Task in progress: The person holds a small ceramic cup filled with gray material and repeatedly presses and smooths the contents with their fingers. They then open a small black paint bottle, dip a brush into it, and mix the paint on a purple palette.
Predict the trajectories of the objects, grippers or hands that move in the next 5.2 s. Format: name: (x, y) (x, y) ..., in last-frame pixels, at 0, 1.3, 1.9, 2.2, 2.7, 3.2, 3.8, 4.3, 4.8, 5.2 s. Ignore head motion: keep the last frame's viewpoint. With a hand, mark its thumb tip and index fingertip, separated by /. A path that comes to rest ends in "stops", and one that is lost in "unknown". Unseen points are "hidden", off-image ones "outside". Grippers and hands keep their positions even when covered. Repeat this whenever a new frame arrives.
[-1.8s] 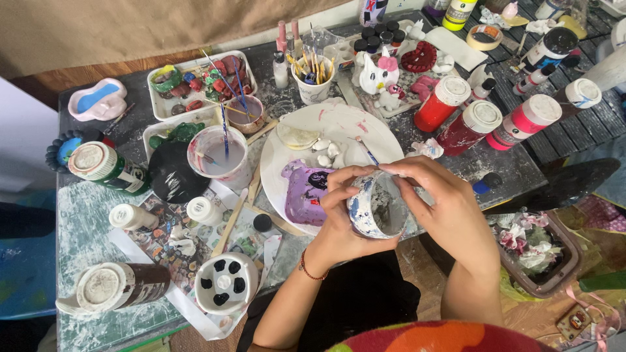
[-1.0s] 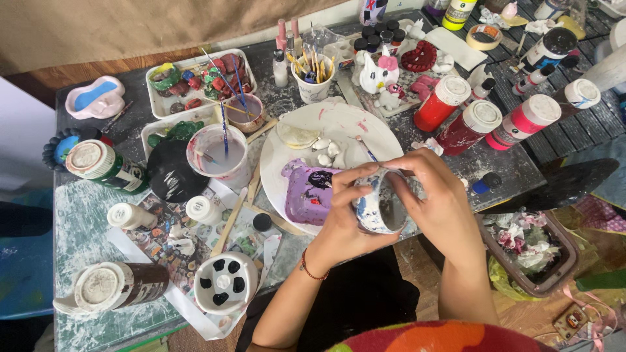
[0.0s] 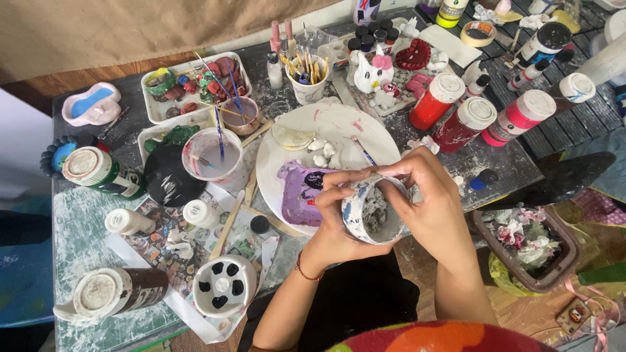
small white patterned cup with gray material: (375, 209) (375, 202) (378, 205) (378, 207) (371, 199) (370, 198) stops
left hand: (397, 236)/(350, 191) (392, 232)/(368, 172) (392, 231)/(372, 180) (392, 233)/(375, 181) (390, 228)/(363, 180) (392, 223)/(372, 184) (386, 216)/(376, 188) (389, 215)/(359, 183) (392, 221)/(362, 186) (393, 223)/(358, 185)
right hand: (384, 184)/(388, 169) (393, 182)/(387, 158) (388, 180)/(393, 165) (387, 179)/(398, 167) (395, 186)/(391, 158) (402, 196)/(391, 161) (383, 182)/(387, 161) (384, 183)/(379, 160) (380, 174)/(384, 162) (381, 176)/(386, 166)

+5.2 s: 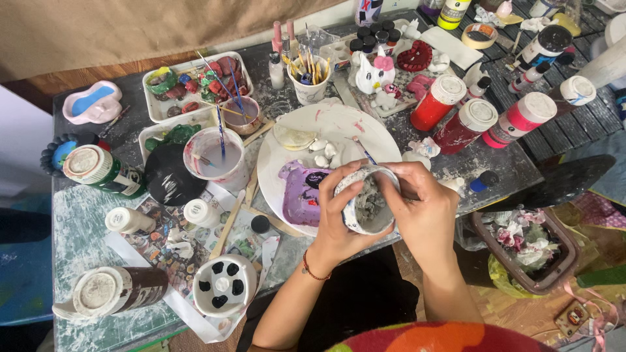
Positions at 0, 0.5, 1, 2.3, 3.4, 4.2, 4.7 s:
small white patterned cup with gray material: (368, 200) (358, 192) (360, 194) (358, 197) (365, 187) (377, 197) (373, 199)
left hand: (394, 223)/(360, 185) (385, 211)/(342, 175) (390, 212)/(347, 180) (387, 213)/(338, 196) (381, 211)/(324, 181) (392, 223)/(364, 171) (390, 224)/(362, 175)
right hand: (382, 175)/(387, 165) (383, 181)/(376, 152) (381, 173)/(377, 156) (380, 172)/(372, 162) (400, 195)/(395, 161) (388, 177)/(397, 163) (378, 174)/(397, 167)

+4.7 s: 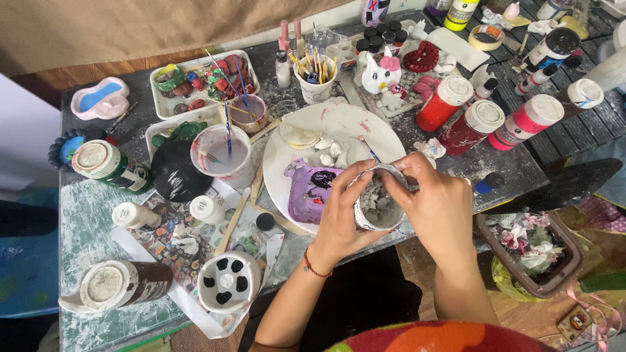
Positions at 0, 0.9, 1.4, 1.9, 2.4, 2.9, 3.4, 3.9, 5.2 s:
small white patterned cup with gray material: (379, 198) (374, 196) (376, 198) (377, 200) (368, 191) (376, 196) (376, 197) (375, 196) (377, 203)
left hand: (395, 224)/(369, 174) (396, 223)/(359, 171) (397, 226)/(362, 174) (398, 227)/(364, 175) (391, 213)/(343, 199) (395, 214)/(355, 192) (396, 216)/(359, 188) (399, 218)/(358, 185) (399, 220)/(374, 191)
right hand: (385, 174)/(404, 167) (389, 172)/(394, 162) (388, 180)/(394, 167) (382, 173)/(397, 168) (403, 176)/(394, 157) (401, 176)/(404, 166) (392, 172)/(398, 164) (394, 167)/(394, 160) (391, 181)/(389, 162)

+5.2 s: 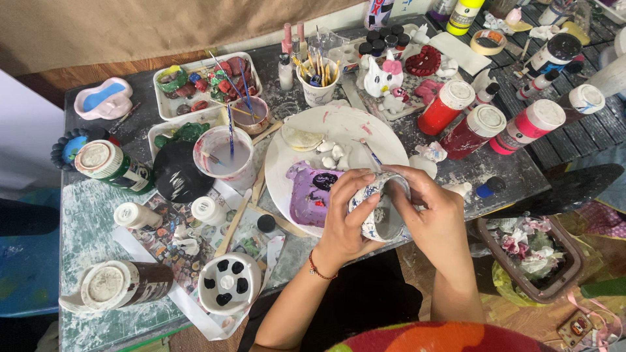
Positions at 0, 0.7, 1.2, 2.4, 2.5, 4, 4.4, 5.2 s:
left hand: (401, 224)/(376, 195) (401, 227)/(373, 193) (399, 226)/(373, 201) (400, 232)/(367, 194) (400, 232)/(367, 195) (390, 214)/(348, 221) (403, 230)/(381, 189) (402, 229)/(375, 188)
right hand: (393, 185)/(392, 166) (390, 188)/(388, 169) (392, 189)/(394, 173) (385, 181)/(391, 167) (386, 181)/(393, 167) (394, 210)/(386, 177) (401, 189)/(400, 169) (393, 182)/(398, 172)

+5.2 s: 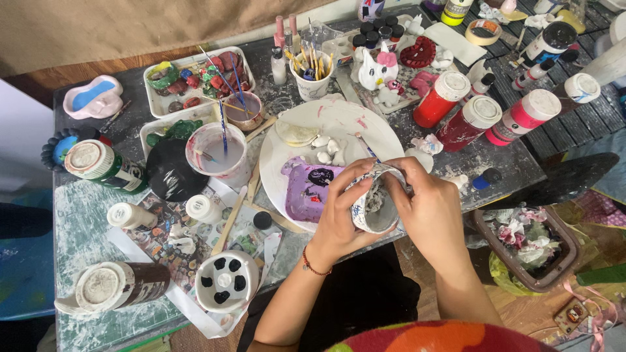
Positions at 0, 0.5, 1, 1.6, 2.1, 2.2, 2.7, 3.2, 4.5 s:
small white patterned cup with gray material: (377, 199) (374, 197) (370, 201) (374, 203) (437, 225) (472, 231) (490, 240) (509, 251) (517, 262)
left hand: (397, 223)/(369, 182) (396, 222)/(365, 179) (393, 224)/(355, 180) (395, 226)/(363, 186) (445, 251)/(423, 195) (470, 271)/(450, 200) (481, 266)/(470, 211) (505, 287)/(498, 227) (501, 291)/(495, 243)
right hand: (388, 176)/(393, 165) (384, 173)/(390, 163) (387, 186)/(383, 165) (387, 182)/(388, 164) (417, 265)/(451, 188) (450, 265)/(484, 198) (496, 266)/(498, 216) (521, 281)/(509, 215) (528, 297)/(517, 226)

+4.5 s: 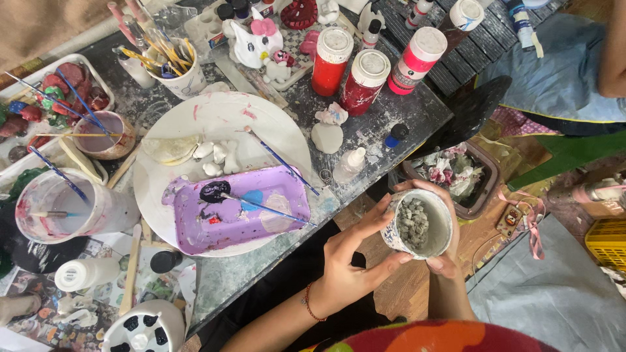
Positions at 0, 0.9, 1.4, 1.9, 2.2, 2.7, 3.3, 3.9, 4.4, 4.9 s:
small white patterned cup with gray material: (417, 224) (408, 228) (365, 218) (361, 224) (361, 222) (357, 225) (355, 228) (375, 226) (366, 222) (366, 224)
left hand: (407, 260)/(389, 215) (409, 270)/(386, 197) (315, 217)/(344, 183) (317, 207)/(341, 175) (324, 206)/(345, 180) (321, 211)/(341, 192) (319, 215)/(339, 196) (331, 231)/(351, 191) (334, 224)/(340, 190) (340, 224)/(344, 195)
right hand: (432, 258)/(417, 181) (428, 260)/(411, 183) (370, 247)/(379, 192) (362, 264)/(383, 180) (360, 257)/(370, 187) (350, 255)/(357, 205) (341, 252)/(356, 208) (405, 223)/(393, 193) (359, 248)/(391, 207) (355, 242)/(389, 213)

